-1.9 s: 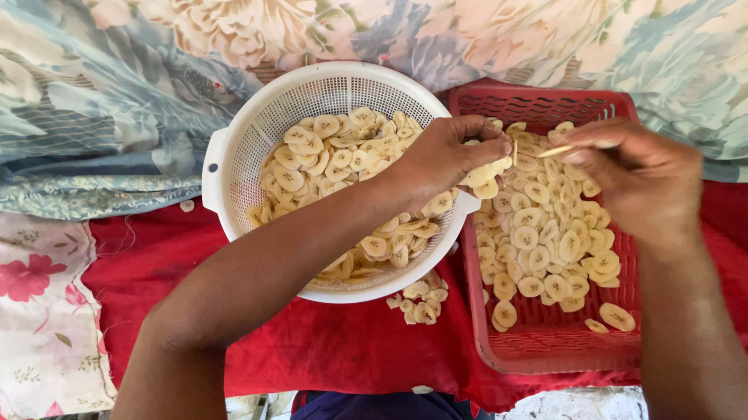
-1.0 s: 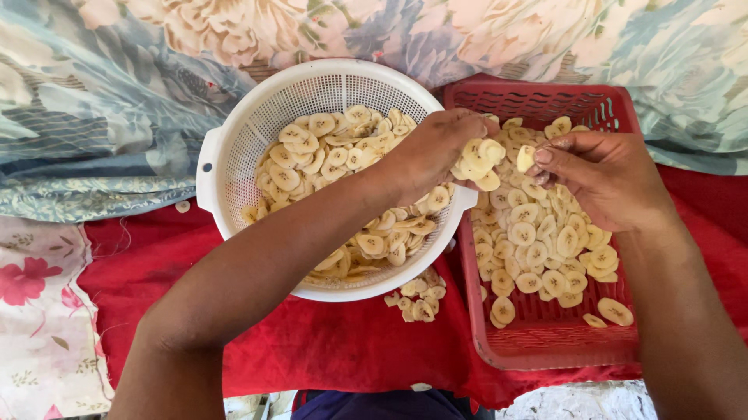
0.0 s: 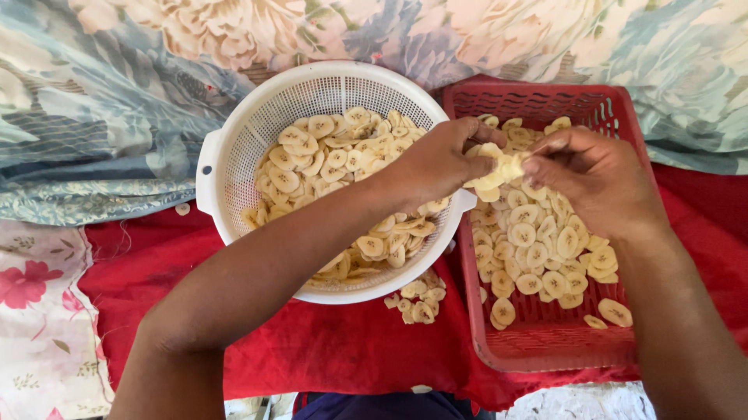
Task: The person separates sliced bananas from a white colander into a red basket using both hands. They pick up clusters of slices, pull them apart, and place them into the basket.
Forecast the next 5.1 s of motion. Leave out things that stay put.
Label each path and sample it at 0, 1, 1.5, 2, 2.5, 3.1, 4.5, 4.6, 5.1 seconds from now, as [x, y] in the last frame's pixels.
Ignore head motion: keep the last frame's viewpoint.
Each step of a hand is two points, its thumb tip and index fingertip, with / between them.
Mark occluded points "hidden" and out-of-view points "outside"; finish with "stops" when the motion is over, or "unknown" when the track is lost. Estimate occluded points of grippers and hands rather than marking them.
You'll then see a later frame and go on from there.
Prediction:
bunch of banana slices: [493, 170] [482, 158] [488, 162] [495, 161] [492, 157] [491, 165] [497, 175] [496, 176] [496, 167]
left hand: [498, 165]/[500, 145] [479, 128]/[494, 126] [481, 170]/[490, 126] [481, 164]/[493, 121] [481, 159]/[490, 124] [495, 148]/[498, 153] [482, 180]/[495, 128] [484, 179]/[494, 132] [486, 173]/[491, 128]
right hand: [532, 166]/[530, 162] [469, 287]/[460, 273] [503, 189]/[511, 149] [551, 146]/[551, 138] [541, 158]/[539, 139] [552, 138]/[551, 135] [573, 154]/[576, 144] [525, 185]/[529, 161] [500, 185]/[509, 158]

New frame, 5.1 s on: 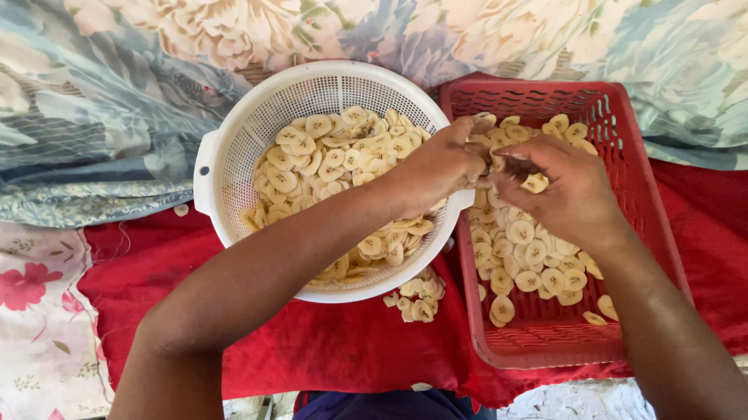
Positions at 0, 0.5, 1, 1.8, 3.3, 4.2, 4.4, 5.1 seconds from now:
bunch of banana slices: hidden hidden hidden hidden [505, 146] [507, 167] [507, 166] [497, 161]
left hand: [486, 172]/[491, 127] [489, 181]/[495, 156] [498, 170]/[497, 157] [385, 114]/[383, 121] [493, 134]/[510, 116] [520, 180]/[516, 150] [522, 186]/[521, 155] [501, 165]/[498, 135]
right hand: [499, 184]/[509, 157] [571, 142]/[577, 136] [542, 161]/[535, 149] [545, 167]/[535, 156] [526, 166]/[532, 129] [521, 204]/[522, 167] [524, 190]/[527, 167] [590, 180]/[585, 185]

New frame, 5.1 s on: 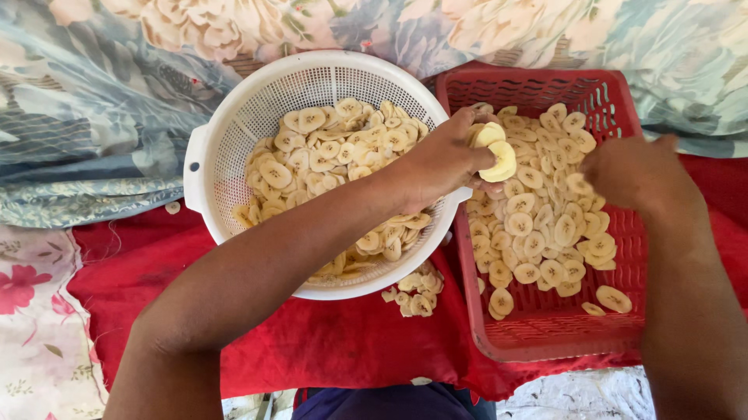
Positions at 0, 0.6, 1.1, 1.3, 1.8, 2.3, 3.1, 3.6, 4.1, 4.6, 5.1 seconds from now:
bunch of banana slices: [493, 153] [499, 152] [502, 158] [502, 161] [507, 162] [507, 159] [504, 175] [506, 168] [508, 170] [506, 184] [504, 171]
left hand: [497, 156]/[494, 126] [494, 155]/[509, 124] [504, 154]/[514, 128] [501, 155]/[511, 132] [490, 179]/[507, 127] [491, 175]/[515, 128] [511, 148]/[522, 154] [511, 156]/[514, 154] [513, 153]/[516, 163] [512, 160]/[517, 175] [500, 175]/[525, 147]
right hand: [587, 170]/[582, 175] [519, 182]/[515, 151] [554, 144]/[548, 133] [589, 163]/[577, 155] [551, 153]/[547, 128] [522, 174]/[524, 151] [576, 119]/[568, 119] [612, 152]/[594, 146] [592, 178]/[587, 181] [554, 154]/[551, 142] [572, 184]/[575, 181]

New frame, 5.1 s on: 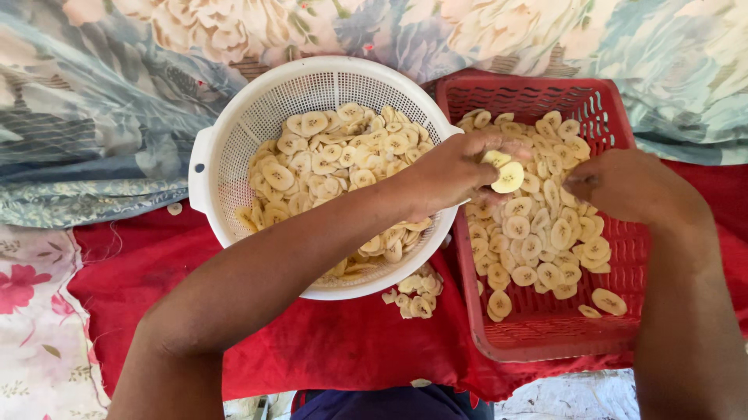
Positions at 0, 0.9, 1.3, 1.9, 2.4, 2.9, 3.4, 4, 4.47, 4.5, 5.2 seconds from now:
left hand: [499, 176]/[523, 149] [491, 139]/[506, 146] [500, 148]/[515, 145] [507, 164]/[522, 146] [504, 149]/[513, 153] [512, 167]/[519, 165] [492, 157]/[512, 147] [495, 159]/[510, 151] [488, 155]/[507, 146] [489, 154]/[506, 146] [495, 158]/[513, 153]
right hand: [569, 186]/[572, 183] [562, 170]/[573, 143] [521, 187]/[519, 156] [538, 162]/[529, 157] [584, 163]/[580, 149] [527, 171]/[524, 157] [586, 193]/[572, 185] [533, 167]/[523, 156] [578, 159]/[579, 148] [573, 164]/[570, 149] [513, 188]/[516, 158]

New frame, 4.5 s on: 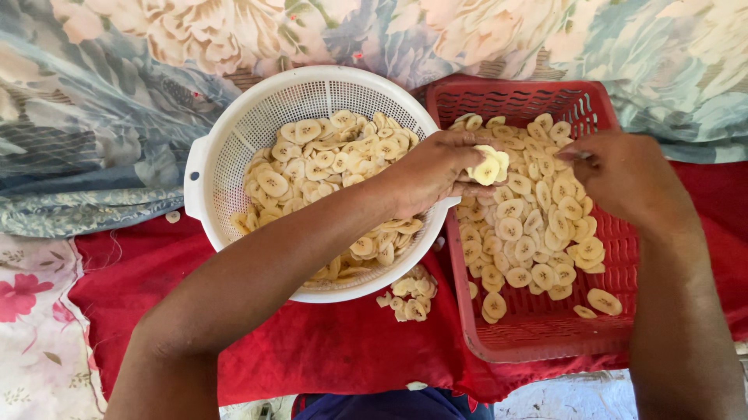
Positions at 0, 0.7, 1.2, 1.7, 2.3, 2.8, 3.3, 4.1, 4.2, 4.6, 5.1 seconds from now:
bunch of banana slices: [489, 165] [491, 164] [491, 165] [493, 167] [492, 164] [492, 162] [496, 166] [502, 178] [504, 186] hidden hidden
left hand: [481, 155]/[498, 147] [487, 159]/[504, 153] [485, 145]/[497, 151] [488, 149]/[505, 160] [484, 162]/[504, 145] [480, 149]/[498, 146] [487, 152]/[492, 153] [487, 153]/[494, 150] [483, 140]/[487, 137] [462, 100]/[464, 97] [334, 167]/[336, 133]
right hand: [564, 163]/[561, 149] [504, 188]/[506, 158] [568, 172]/[574, 157] [504, 186]/[505, 162] [509, 175]/[507, 159] [572, 157]/[582, 146] [534, 169]/[527, 166] [515, 174]/[509, 169] [512, 183]/[513, 176] [508, 178]/[509, 170] [498, 198]/[497, 180]

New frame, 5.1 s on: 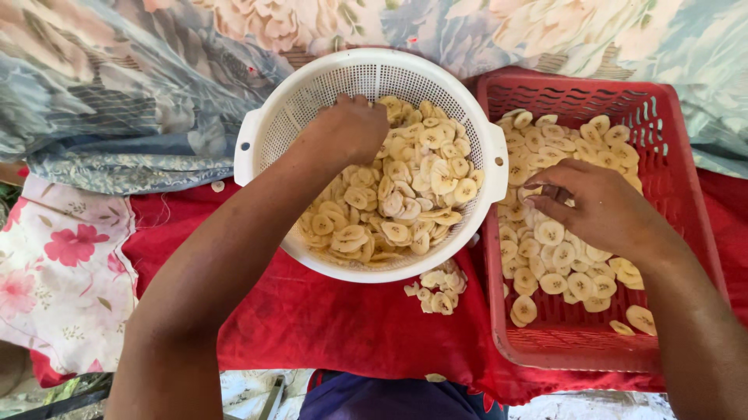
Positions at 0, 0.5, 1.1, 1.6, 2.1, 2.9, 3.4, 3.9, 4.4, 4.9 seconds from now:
large bunch of banana slices: hidden hidden hidden hidden hidden [462, 153] [456, 150] [460, 146] [475, 165] [474, 163]
banana slice: hidden hidden hidden hidden hidden hidden [520, 138] [611, 138] hidden hidden
left hand: [365, 152]/[372, 119] [370, 179]/[381, 123] [361, 176]/[384, 127] [365, 182]/[373, 152] [361, 176]/[369, 150] [468, 146]/[481, 138] [461, 141]/[474, 133] [471, 136]/[480, 127] [483, 156]/[487, 152] [485, 157]/[489, 149]
right hand: [531, 204]/[533, 184] [530, 210]/[526, 197] [524, 214]/[522, 202] [523, 219]/[523, 207] [525, 217]/[524, 204] [534, 155]/[519, 130] [532, 144]/[522, 129] [630, 139]/[643, 133] [513, 187]/[527, 153] [587, 152]/[588, 144]

